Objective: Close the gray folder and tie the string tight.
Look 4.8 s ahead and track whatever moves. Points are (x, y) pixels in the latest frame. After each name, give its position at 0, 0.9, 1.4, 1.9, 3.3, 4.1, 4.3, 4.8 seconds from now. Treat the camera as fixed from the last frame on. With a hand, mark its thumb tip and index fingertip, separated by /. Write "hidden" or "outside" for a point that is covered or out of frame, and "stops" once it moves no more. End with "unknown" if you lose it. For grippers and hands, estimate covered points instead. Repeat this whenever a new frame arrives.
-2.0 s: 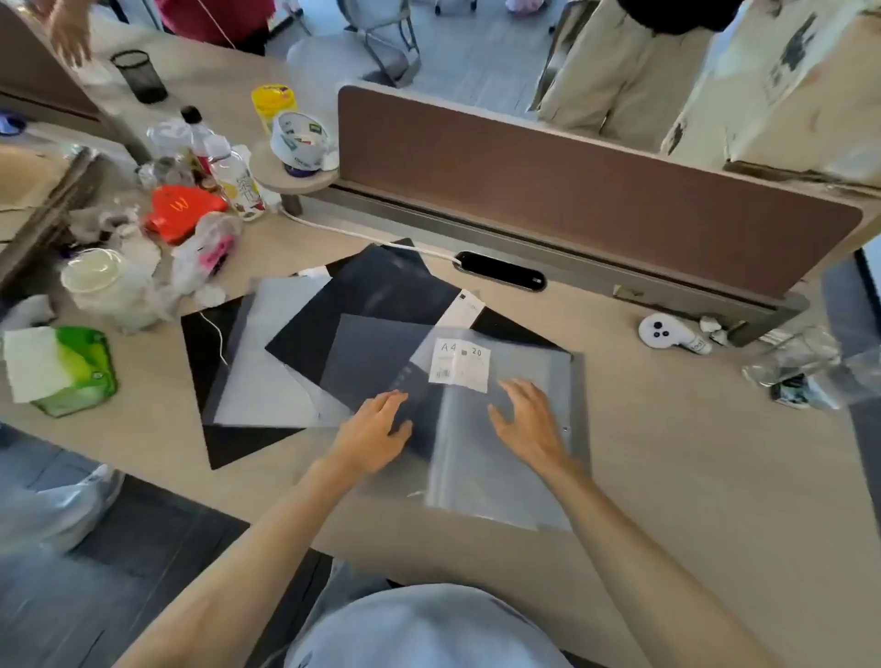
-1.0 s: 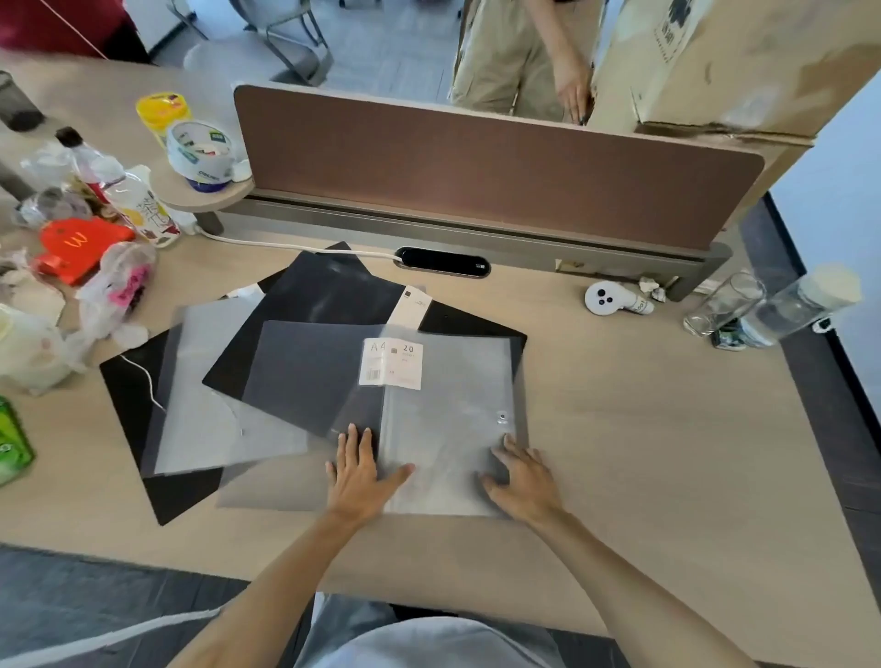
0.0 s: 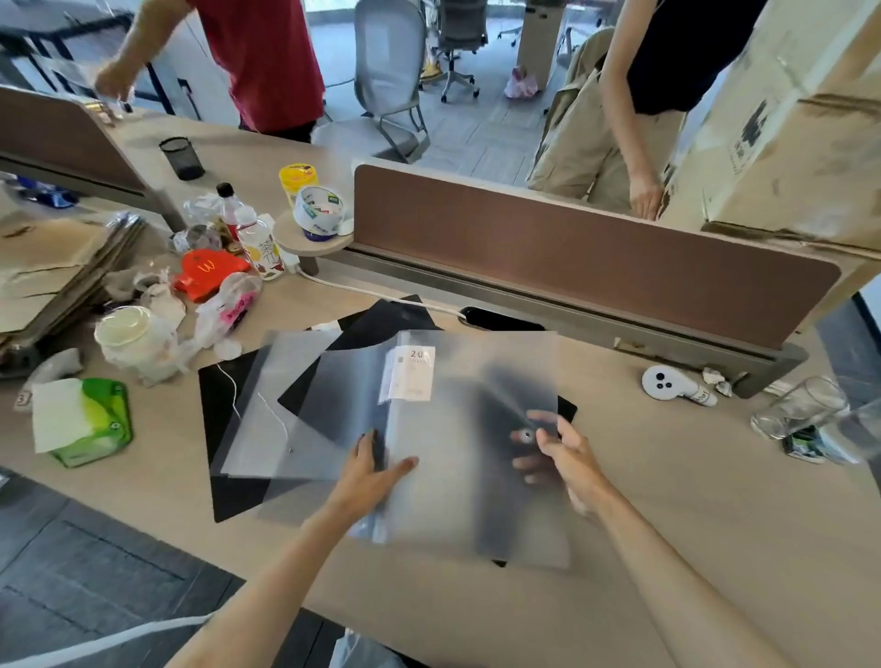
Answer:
translucent gray folder with string tie: (447, 443) (443, 399) (444, 445) (465, 465) (495, 498) stops
left hand: (418, 458)/(377, 432) (381, 393)/(384, 388) (391, 447)/(380, 429) (463, 525)/(480, 484) (505, 552)/(522, 524) (526, 544)/(538, 512) (523, 538)/(538, 512) (519, 538)/(536, 512)
right hand: (539, 433)/(527, 418) (526, 398)/(518, 402) (523, 461)/(519, 457) (593, 503)/(576, 499) (536, 493)/(534, 491) (537, 491)/(528, 488) (536, 487)/(530, 485) (547, 480)/(551, 479)

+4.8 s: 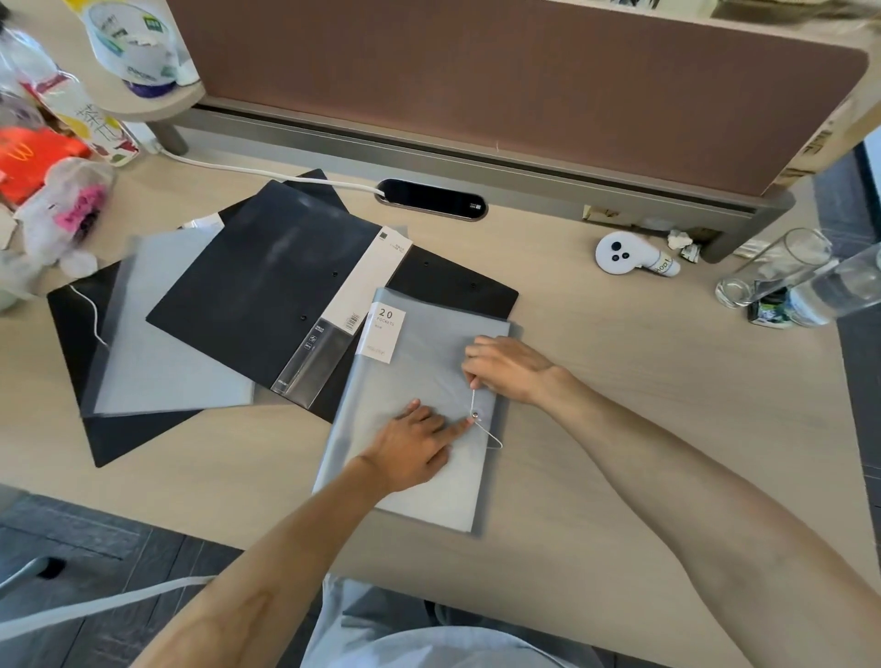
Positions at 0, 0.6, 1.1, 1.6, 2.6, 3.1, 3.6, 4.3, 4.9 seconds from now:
translucent gray folder with string tie: (417, 406) (418, 406) (419, 406) (421, 407) (421, 408) (420, 407) (419, 406) (430, 409) (505, 433)
left hand: (444, 445)/(465, 415) (441, 448)/(465, 415) (441, 446)/(461, 414) (428, 439)/(452, 412) (430, 444)/(451, 420) (437, 447)/(463, 411) (442, 448)/(465, 406) (383, 415)/(371, 378) (442, 403)/(440, 382)
right hand: (477, 380)/(481, 379) (503, 430)/(508, 427) (494, 434)/(486, 436) (470, 408)/(468, 408) (471, 406)/(474, 405) (486, 411)/(489, 410) (487, 430)/(487, 428) (493, 419)/(503, 390) (571, 449)/(573, 434)

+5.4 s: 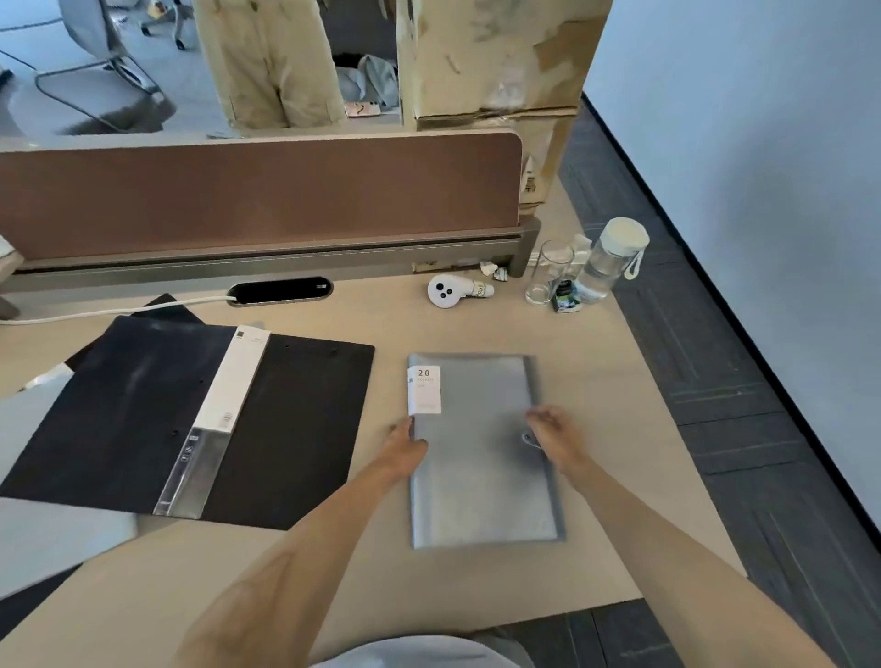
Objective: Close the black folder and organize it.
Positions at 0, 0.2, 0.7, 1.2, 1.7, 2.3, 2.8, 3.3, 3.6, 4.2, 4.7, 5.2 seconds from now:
black folder with white spine label: (213, 423) (213, 423) (213, 423) (209, 412) (188, 412) (172, 395) (128, 325) (172, 473) (185, 478) (223, 475) (143, 485) (277, 455)
translucent gray folder with string tie: (48, 510) (48, 510) (48, 510) (48, 510) (48, 510) (48, 510) (48, 510) (48, 510) (48, 510) (48, 510) (29, 500) (89, 481)
left hand: (419, 447)/(425, 428) (413, 451)/(410, 440) (272, 490)/(273, 467) (176, 486)/(162, 443) (166, 487)/(145, 436) (156, 428)/(141, 408) outside (69, 502)/(60, 494) (79, 491)/(82, 487) (134, 463)/(139, 459) (30, 472)/(42, 464) (197, 448)/(201, 439)
right hand: (525, 416)/(523, 422) (488, 416)/(493, 417) (363, 440)/(361, 424) (305, 423)/(329, 407) (285, 413)/(295, 411) (249, 328)/(241, 317) (156, 251)/(137, 225) (192, 404)/(204, 386) (223, 459)/(240, 443) (286, 467)/(305, 460) (256, 428)/(272, 434) (340, 445)/(344, 436)

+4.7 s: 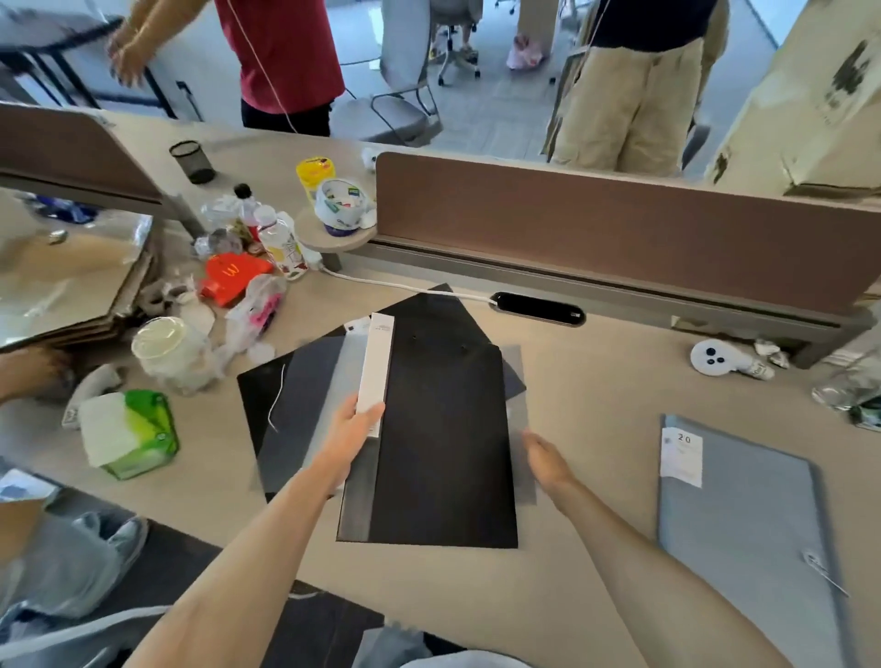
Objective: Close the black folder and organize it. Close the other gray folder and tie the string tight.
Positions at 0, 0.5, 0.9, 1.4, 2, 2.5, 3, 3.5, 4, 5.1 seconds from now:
translucent gray folder with string tie: (750, 537) (750, 537) (750, 537) (759, 552) (584, 478) (577, 502) (711, 542) stops
black folder with white spine label: (429, 438) (531, 459) (574, 492) (574, 492) (574, 492) (586, 493) (700, 526) stops
translucent gray folder with string tie: (337, 413) (372, 416) (372, 416) (372, 416) (372, 416) (372, 416) (372, 416) (372, 416) (372, 416) (479, 342)
left hand: (382, 397)/(382, 393) (484, 426)/(479, 418) (558, 465)/(556, 430) (716, 530)/(690, 503) (535, 452)/(536, 442) (527, 469)/(533, 454) (616, 501)/(617, 478) (457, 449)/(459, 442) (380, 450)/(371, 419) (413, 352)/(399, 338)
right hand: (527, 428)/(523, 437) (607, 477)/(605, 468) (706, 527)/(702, 513) (770, 587)/(786, 563) (652, 491)/(673, 478) (636, 515)/(647, 502) (723, 522)/(723, 502) (552, 467)/(545, 457) (486, 433)/(507, 415) (555, 331)/(549, 332)

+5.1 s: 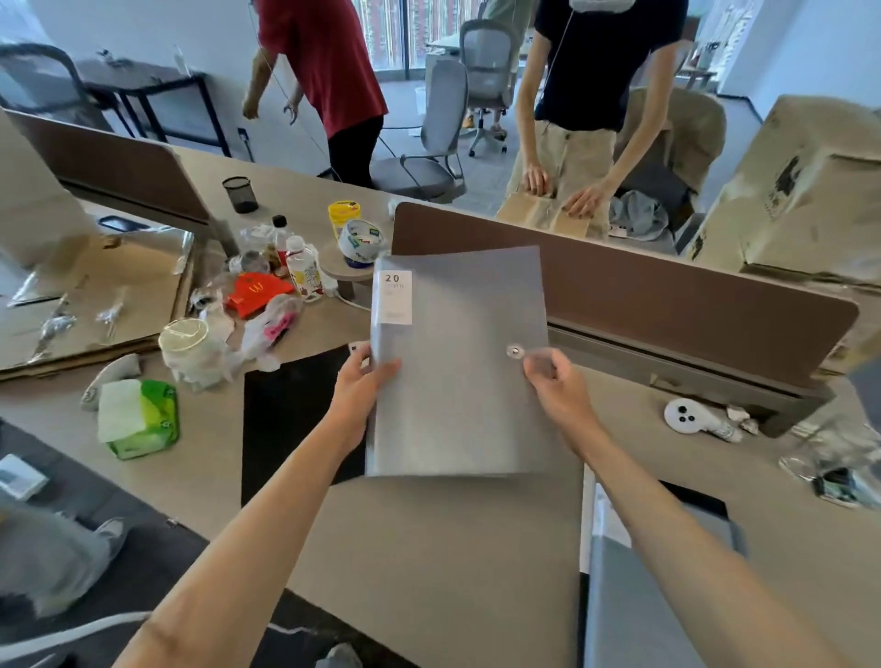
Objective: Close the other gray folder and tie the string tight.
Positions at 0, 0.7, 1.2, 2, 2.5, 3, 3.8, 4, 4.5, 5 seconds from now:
translucent gray folder with string tie: (461, 365) (392, 438) (381, 446) (382, 457) stops
left hand: (400, 362)/(391, 351) (339, 422)/(333, 401) (403, 473)/(408, 437) (405, 515)/(414, 464) (397, 515)/(414, 466) (396, 501)/(414, 476) (402, 485)/(419, 467) (399, 484)/(416, 467) (400, 486)/(412, 464) (395, 486)/(398, 463)
right hand: (525, 360)/(521, 361) (459, 453)/(461, 451) (497, 476)/(484, 465) (475, 495)/(467, 492) (446, 465)/(446, 470) (423, 440)/(414, 445) (421, 442)/(424, 445) (423, 441)/(427, 442) (446, 465)/(450, 465) (424, 467)/(418, 464)

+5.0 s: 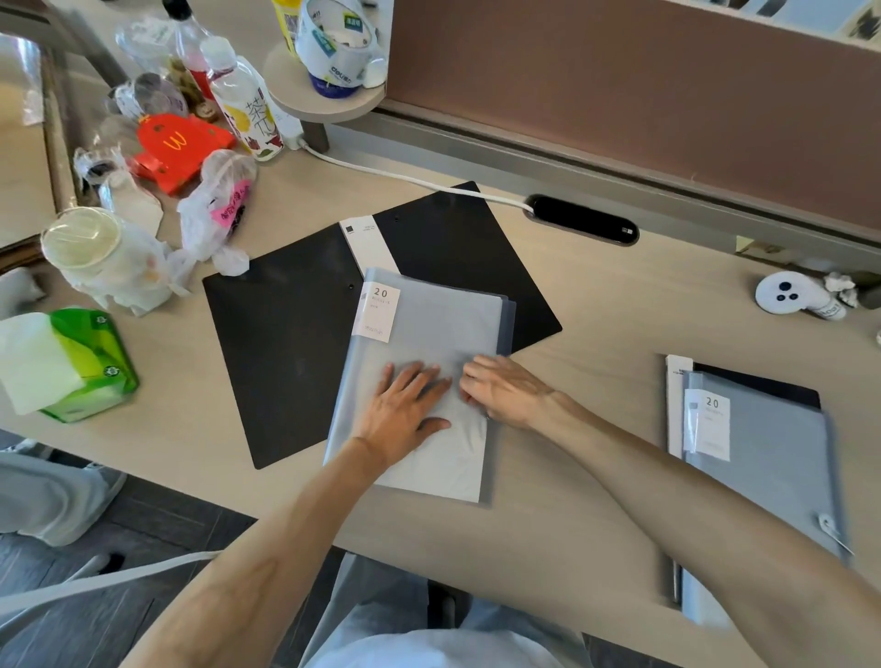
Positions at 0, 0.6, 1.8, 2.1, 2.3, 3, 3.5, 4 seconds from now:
translucent gray folder with string tie: (420, 386) (423, 385) (423, 385) (422, 385) (423, 385) (443, 399) (528, 388) (683, 420)
left hand: (447, 421)/(441, 386) (443, 420)/(439, 387) (441, 423)/(442, 385) (445, 416)/(447, 376) (446, 415)/(448, 375) (398, 366)/(376, 346) (483, 352)/(472, 317) (640, 385)/(626, 369)
right hand: (478, 393)/(468, 388) (481, 371)/(481, 371) (487, 391)/(492, 398) (489, 404)/(495, 405) (500, 401)/(499, 400) (503, 396)/(516, 390) (599, 388)/(611, 393) (765, 433)/(765, 426)

